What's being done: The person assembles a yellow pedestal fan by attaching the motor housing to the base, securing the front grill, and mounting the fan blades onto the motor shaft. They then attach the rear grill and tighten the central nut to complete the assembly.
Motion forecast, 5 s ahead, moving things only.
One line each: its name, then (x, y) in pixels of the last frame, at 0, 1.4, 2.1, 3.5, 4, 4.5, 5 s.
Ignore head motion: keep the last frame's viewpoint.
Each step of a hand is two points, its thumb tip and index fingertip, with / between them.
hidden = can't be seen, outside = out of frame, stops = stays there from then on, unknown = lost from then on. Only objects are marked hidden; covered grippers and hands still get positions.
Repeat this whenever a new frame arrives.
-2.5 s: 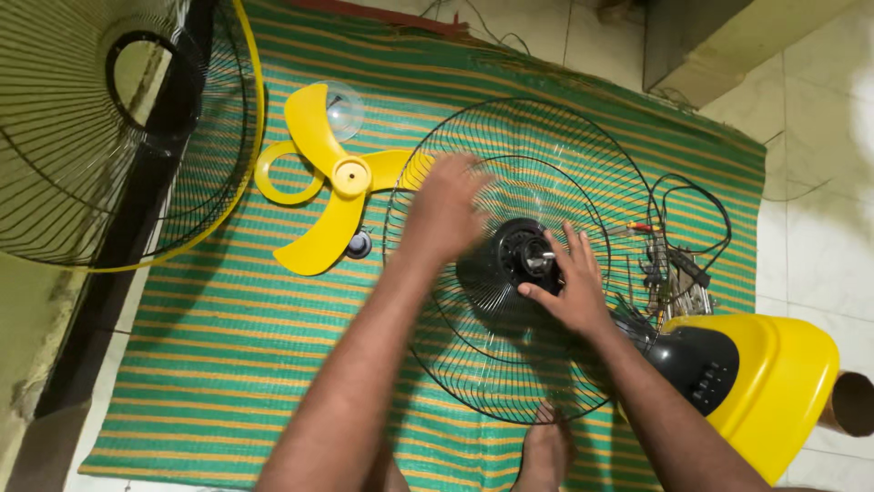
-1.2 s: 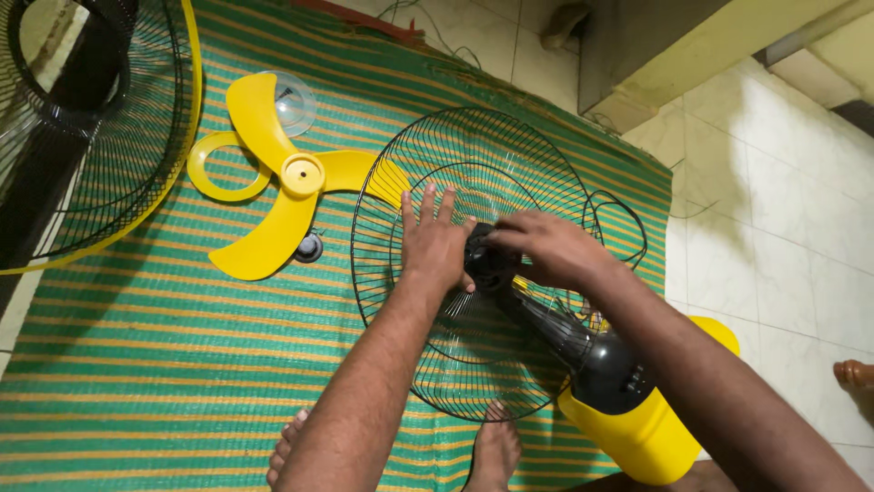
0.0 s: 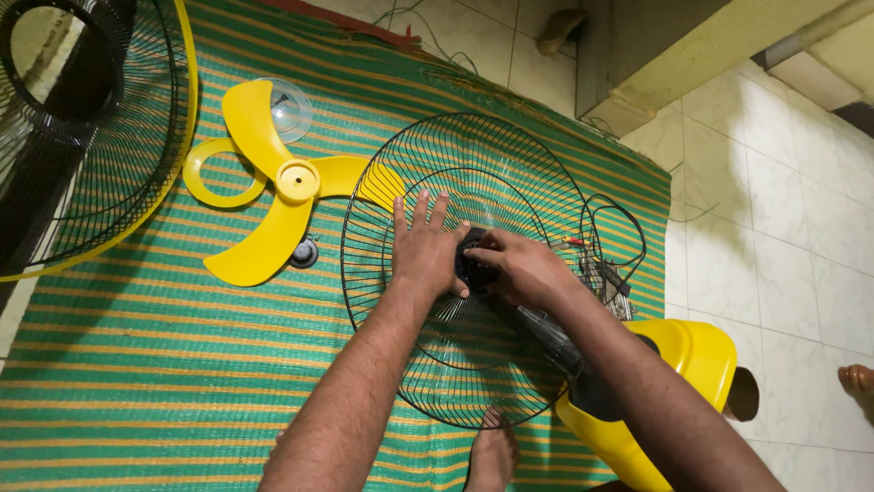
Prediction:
right hand: (495, 294)/(470, 254) (479, 300)/(473, 247) (479, 297)/(468, 252) (477, 283)/(490, 258) (482, 289)/(483, 252) (478, 287)/(493, 253) (468, 280)/(490, 247)

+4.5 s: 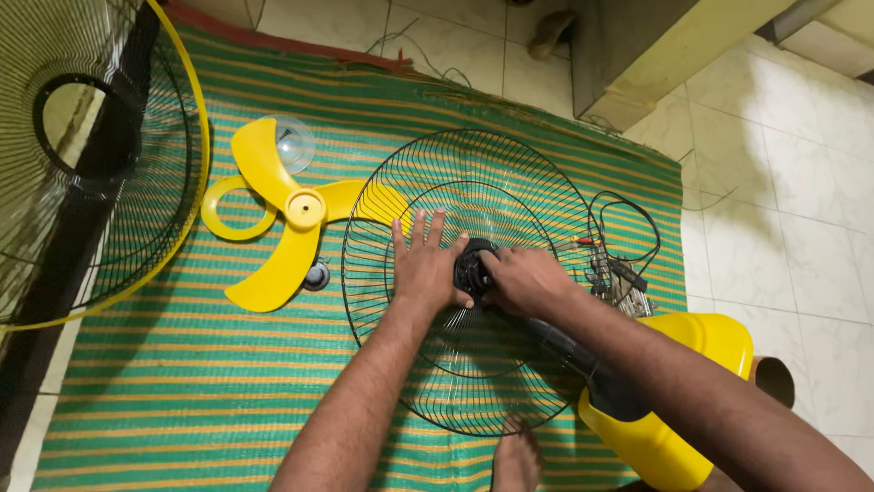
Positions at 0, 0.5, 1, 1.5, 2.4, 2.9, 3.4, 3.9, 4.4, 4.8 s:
right hand: (483, 297)/(494, 263) (472, 291)/(491, 257) (469, 275)/(499, 265) (470, 276)/(491, 262) (470, 253)/(478, 275) (482, 288)/(493, 259) (466, 266)/(500, 276) (470, 267)/(501, 273) (489, 284)/(484, 249) (488, 289)/(497, 265)

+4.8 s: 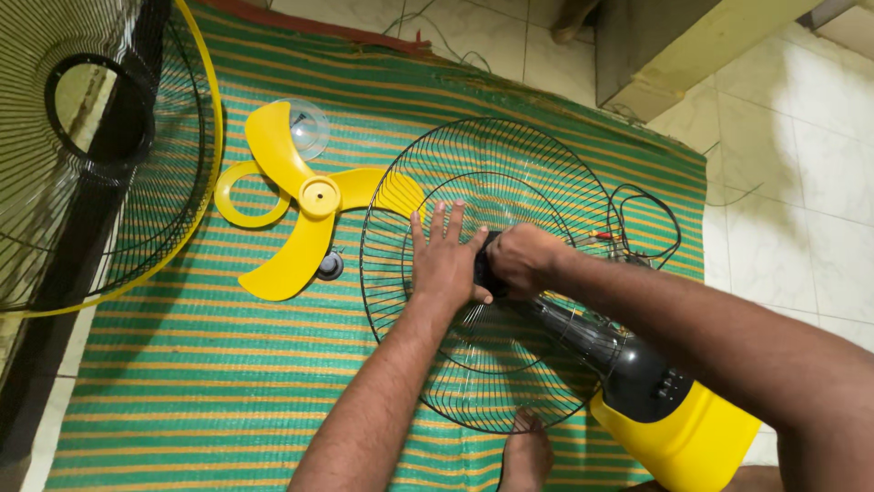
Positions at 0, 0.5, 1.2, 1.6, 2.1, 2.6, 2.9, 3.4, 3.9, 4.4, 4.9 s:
right hand: (507, 286)/(517, 260) (492, 254)/(516, 271) (499, 284)/(521, 264) (498, 281)/(521, 262) (490, 265)/(499, 264) (516, 279)/(527, 255) (508, 283)/(533, 264) (495, 263)/(531, 268) (499, 259)/(533, 271) (506, 284)/(534, 264) (499, 267)/(536, 262)

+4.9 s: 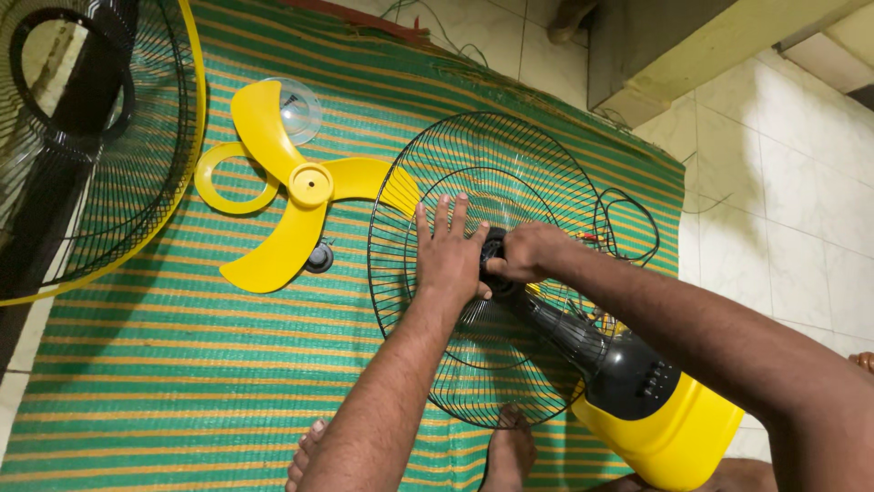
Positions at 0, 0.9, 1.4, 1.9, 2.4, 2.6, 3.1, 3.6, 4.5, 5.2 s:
yellow three-blade fan propeller: (311, 184) (311, 184) (311, 184) (311, 184) (311, 184) (311, 184) (311, 184) (311, 184) (302, 168) outside
left hand: (485, 298)/(484, 221) (484, 301)/(486, 223) (483, 298)/(484, 221) (482, 298)/(484, 222) (485, 299)/(485, 223) (483, 298)/(482, 220) (481, 300)/(483, 221) (484, 221)/(474, 183) (307, 252)/(270, 231) (379, 96)/(491, 54)
right hand: (487, 265)/(524, 260) (487, 259)/(514, 259) (489, 282)/(514, 268) (484, 274)/(516, 267) (487, 276)/(514, 262) (490, 282)/(525, 269) (482, 268)/(518, 264) (485, 239)/(512, 227) (564, 307)/(557, 245) (723, 335)/(707, 279)

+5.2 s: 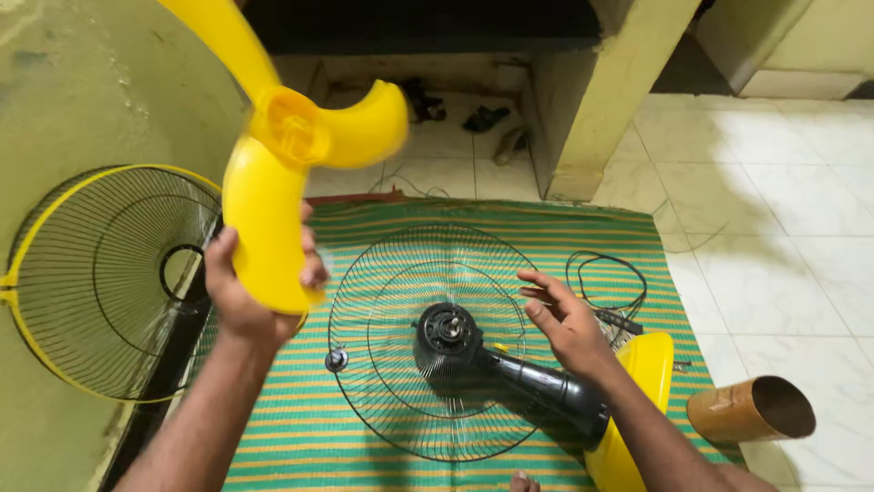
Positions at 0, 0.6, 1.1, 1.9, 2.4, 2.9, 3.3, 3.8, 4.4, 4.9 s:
yellow three-blade fan propeller: (289, 130) (417, 251) (490, 308) (480, 321) (464, 318) (461, 315) (458, 316) (440, 299) (440, 299) (430, 300)
left hand: (227, 234)/(286, 212) (420, 366)/(412, 334) (470, 446)/(459, 371) (468, 329)/(464, 318) (454, 323)/(453, 317) (452, 321)/(451, 316) (448, 323)/(449, 321) (344, 299)/(331, 295) (350, 311)/(322, 306) (370, 321)/(344, 310)
right hand: (529, 302)/(523, 274) (491, 334)/(493, 274) (501, 315)/(511, 304) (487, 326)/(504, 307) (470, 322)/(477, 311) (469, 319)/(475, 305) (463, 319)/(470, 307) (500, 242)/(526, 201) (467, 298)/(486, 247) (474, 268)/(480, 214)

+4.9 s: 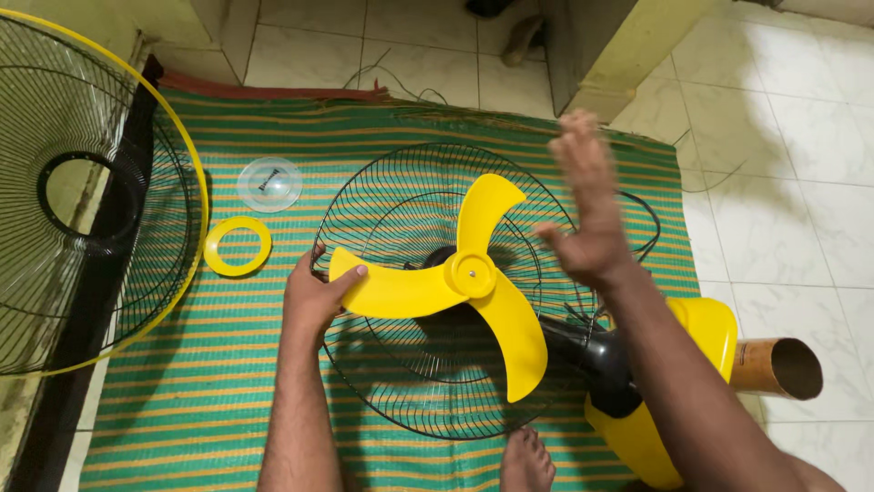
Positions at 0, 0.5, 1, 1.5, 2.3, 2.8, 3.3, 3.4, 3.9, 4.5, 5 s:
yellow three-blade fan propeller: (471, 275) (472, 275) (476, 279) (475, 274) (417, 260) (415, 228) (446, 218) (454, 236) (514, 257) (563, 268) (517, 281)
black wire rear fan grill: (453, 290) (447, 290) (434, 285) (438, 278) (389, 267) (341, 209) (322, 172) (350, 194) (496, 176) (536, 249) (493, 289)
fan body with yellow base and black motor: (609, 368) (609, 368) (609, 368) (635, 370) (607, 341) (534, 348) (515, 345) (491, 353) (496, 340) (570, 396) (455, 332)
left hand: (361, 269)/(322, 248) (361, 273)/(324, 247) (352, 281)/(329, 271) (360, 297)/(331, 279) (303, 314)/(278, 295) (225, 283)/(124, 218) (163, 327)/outside (264, 330)/outside (571, 402)/(615, 199) (770, 447)/(854, 370) (563, 234)/(532, 151)
right hand: (540, 231)/(561, 147) (485, 223)/(503, 182) (725, 269)/(757, 252) (702, 310)/(696, 302) (670, 270)/(672, 248) (602, 267)/(601, 255) (579, 256)/(570, 250) (555, 264)/(548, 257) (514, 267)/(508, 267) (570, 282)/(531, 251) (539, 275)/(513, 264)

